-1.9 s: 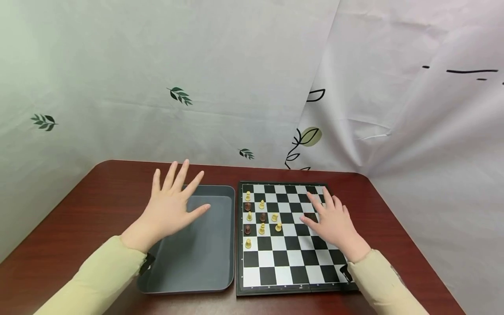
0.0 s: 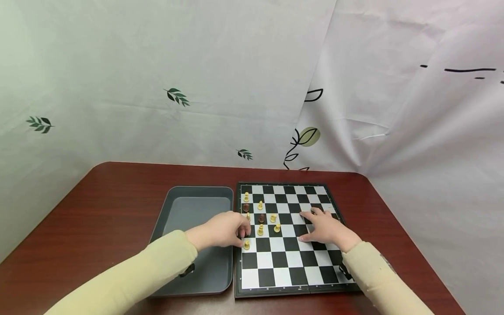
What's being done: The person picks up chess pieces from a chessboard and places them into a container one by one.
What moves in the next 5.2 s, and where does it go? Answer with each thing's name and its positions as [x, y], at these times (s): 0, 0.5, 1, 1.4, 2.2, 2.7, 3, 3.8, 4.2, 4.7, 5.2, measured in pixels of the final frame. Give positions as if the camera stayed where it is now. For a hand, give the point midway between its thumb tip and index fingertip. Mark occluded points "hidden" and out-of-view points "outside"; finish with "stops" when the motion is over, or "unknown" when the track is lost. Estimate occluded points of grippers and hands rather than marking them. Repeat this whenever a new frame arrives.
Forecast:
small cream chess pawn: [247, 245] [247, 245] [247, 245] [247, 244] [247, 237] [242, 228] [237, 219] [222, 207] [216, 203] [214, 204] [213, 207]
left hand: [240, 244] [241, 248] [240, 248] [241, 248] [241, 239] [237, 228] [231, 220] [215, 209] [210, 204] [208, 205] [208, 208]

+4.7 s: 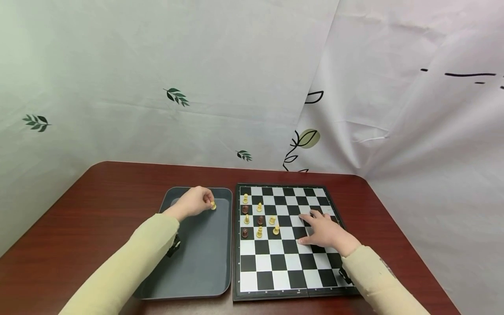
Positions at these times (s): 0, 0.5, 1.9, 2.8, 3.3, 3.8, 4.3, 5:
left hand: [207, 207] [207, 209] [206, 204] [214, 204] [218, 206] [225, 209] [233, 216] [240, 229]

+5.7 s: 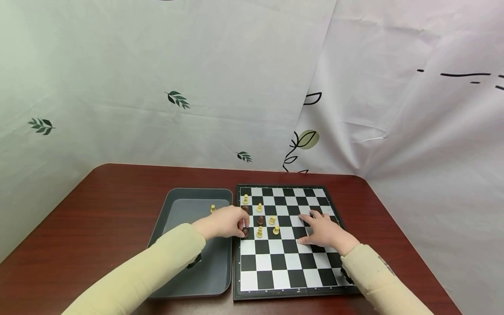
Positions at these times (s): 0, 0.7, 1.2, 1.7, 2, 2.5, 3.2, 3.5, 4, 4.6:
dark brown chess pawn: [245, 234] [246, 234] [246, 233] [246, 231] [246, 228] [244, 226] [237, 223] [234, 222] [225, 218] [221, 217]
left hand: [241, 236] [240, 235] [240, 235] [241, 233] [241, 230] [238, 228] [231, 224] [227, 222] [220, 219] [214, 218]

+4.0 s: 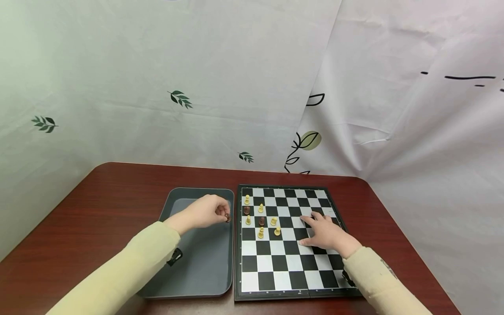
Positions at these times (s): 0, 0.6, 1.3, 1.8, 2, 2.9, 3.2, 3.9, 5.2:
dark brown chess pawn: [227, 219] [222, 217] [219, 216] [217, 217] [216, 218] stops
left hand: [222, 220] [215, 218] [212, 218] [210, 219] [209, 219] [208, 220] [207, 221] [206, 219] [219, 216]

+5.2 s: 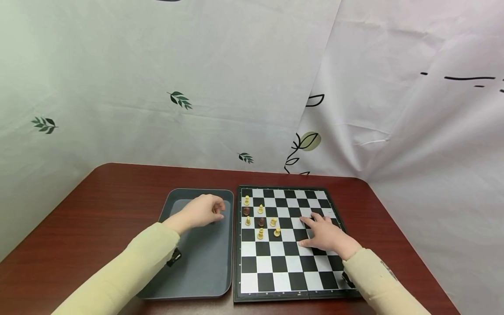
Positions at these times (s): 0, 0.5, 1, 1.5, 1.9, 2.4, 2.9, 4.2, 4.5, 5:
left hand: [218, 217] [231, 219] [243, 222] [254, 225] [261, 229] [259, 232] stops

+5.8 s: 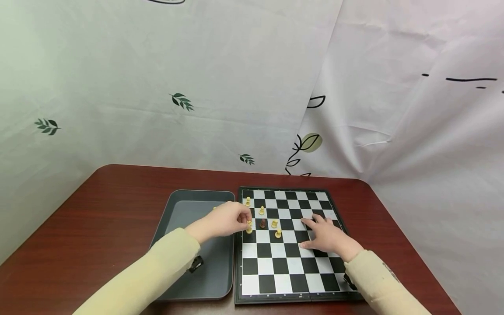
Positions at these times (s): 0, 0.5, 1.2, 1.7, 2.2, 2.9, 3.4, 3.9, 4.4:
tall cream chess piece: [249, 227] [240, 222] [225, 221] [217, 227] [214, 229] stops
left hand: [245, 228] [235, 223] [219, 223] [211, 229] [208, 231] [206, 233] [206, 233] [205, 228] [211, 226]

